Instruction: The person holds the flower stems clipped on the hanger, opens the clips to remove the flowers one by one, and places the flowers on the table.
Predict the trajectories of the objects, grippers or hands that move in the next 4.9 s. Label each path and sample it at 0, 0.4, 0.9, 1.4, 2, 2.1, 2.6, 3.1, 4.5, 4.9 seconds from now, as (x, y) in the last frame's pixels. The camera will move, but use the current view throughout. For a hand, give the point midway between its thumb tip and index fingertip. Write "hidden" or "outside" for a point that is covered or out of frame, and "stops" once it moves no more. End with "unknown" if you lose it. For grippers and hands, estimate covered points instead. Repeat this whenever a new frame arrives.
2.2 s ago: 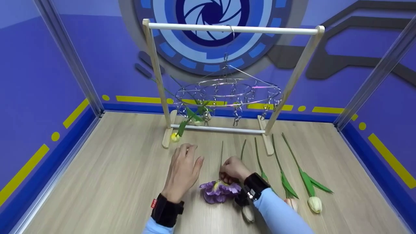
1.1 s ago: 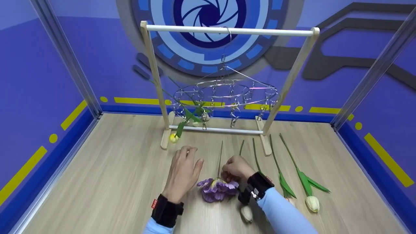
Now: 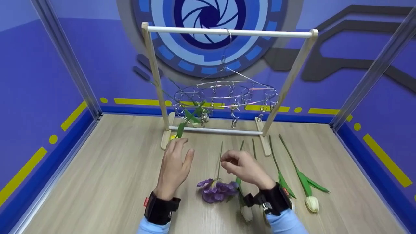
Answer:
yellow tulip: (185, 122) (185, 122) (185, 122) (185, 122) (187, 125) (188, 126) (193, 130) (200, 133) (230, 146) (231, 146)
left hand: (193, 146) (188, 139) (186, 132) (188, 131) (190, 132) (191, 133) (196, 136) (202, 139) (225, 150) (224, 150)
right hand: (223, 166) (219, 163) (221, 159) (227, 156) (230, 156) (230, 156) (231, 156) (229, 156) (224, 155) (227, 157)

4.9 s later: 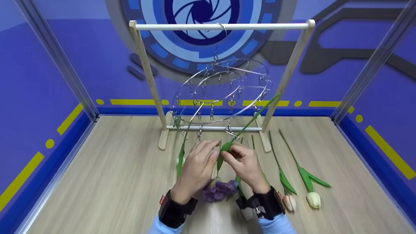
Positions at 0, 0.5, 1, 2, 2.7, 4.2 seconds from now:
yellow tulip: (228, 145) (221, 149) (219, 150) (218, 151) (217, 152) (216, 148)
left hand: (221, 149) (216, 145) (215, 140) (214, 141) (210, 141) (221, 148)
right hand: (225, 156) (221, 161) (219, 165) (221, 168) (221, 166) (227, 147)

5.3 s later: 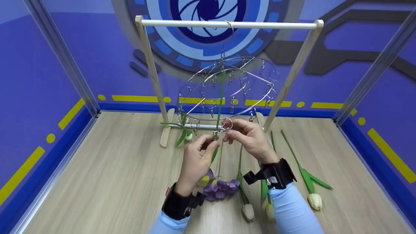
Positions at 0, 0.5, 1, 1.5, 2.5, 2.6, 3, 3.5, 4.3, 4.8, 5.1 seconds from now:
yellow tulip: (216, 142) (214, 141) (213, 139) (212, 139) (213, 140) (213, 140) (212, 141) (211, 141) (211, 144) (209, 146) (206, 149)
left hand: (221, 143) (219, 147) (216, 145) (215, 146) (215, 147) (215, 147) (214, 148) (213, 149) (212, 151) (211, 152) (208, 155)
right hand: (228, 130) (229, 130) (230, 131) (231, 131) (232, 130) (232, 130) (234, 130) (238, 128) (238, 128) (241, 126) (245, 129)

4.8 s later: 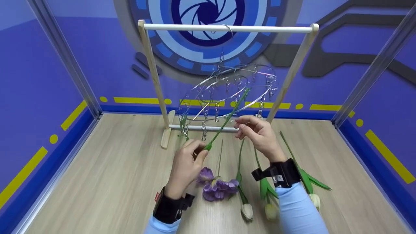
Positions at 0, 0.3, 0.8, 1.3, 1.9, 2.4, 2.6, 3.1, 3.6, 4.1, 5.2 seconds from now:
yellow tulip: (209, 146) (206, 149) (202, 157) (202, 159) (200, 157) (194, 156) (193, 156) (193, 160) (193, 166) (194, 169) (197, 178)
left hand: (210, 152) (208, 155) (203, 162) (203, 164) (201, 161) (197, 160) (195, 160) (194, 164) (195, 171) (195, 173) (194, 175)
right hand: (240, 126) (244, 129) (251, 139) (255, 151) (253, 153) (254, 153) (254, 153) (253, 153) (252, 154) (250, 155) (235, 165)

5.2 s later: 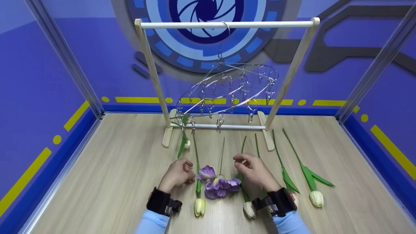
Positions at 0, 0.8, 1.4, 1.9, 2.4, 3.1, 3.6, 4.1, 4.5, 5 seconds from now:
white tulip: (184, 137) (184, 137) (184, 137) (178, 127) (181, 127) (197, 138) (203, 140) (205, 140) (208, 143) (208, 144)
left hand: (196, 173) (185, 155) (182, 134) (184, 130) (191, 133) (204, 141) (209, 141) stops
right hand: (236, 163) (234, 163) (227, 157) (223, 155) (225, 156) (230, 155) stops

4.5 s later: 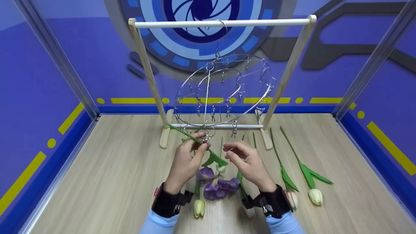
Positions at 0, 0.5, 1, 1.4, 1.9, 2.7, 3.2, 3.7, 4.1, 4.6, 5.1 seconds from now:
white tulip: (206, 148) (207, 149) (206, 150) (207, 151) (209, 152) stops
left hand: (210, 142) (209, 141) (209, 141) (211, 143) (212, 146) (214, 147) (215, 148) (215, 154) (215, 160) stops
right hand: (228, 152) (228, 152) (226, 153) (224, 154) (223, 150) (218, 141) (216, 142) (217, 143) (217, 142) stops

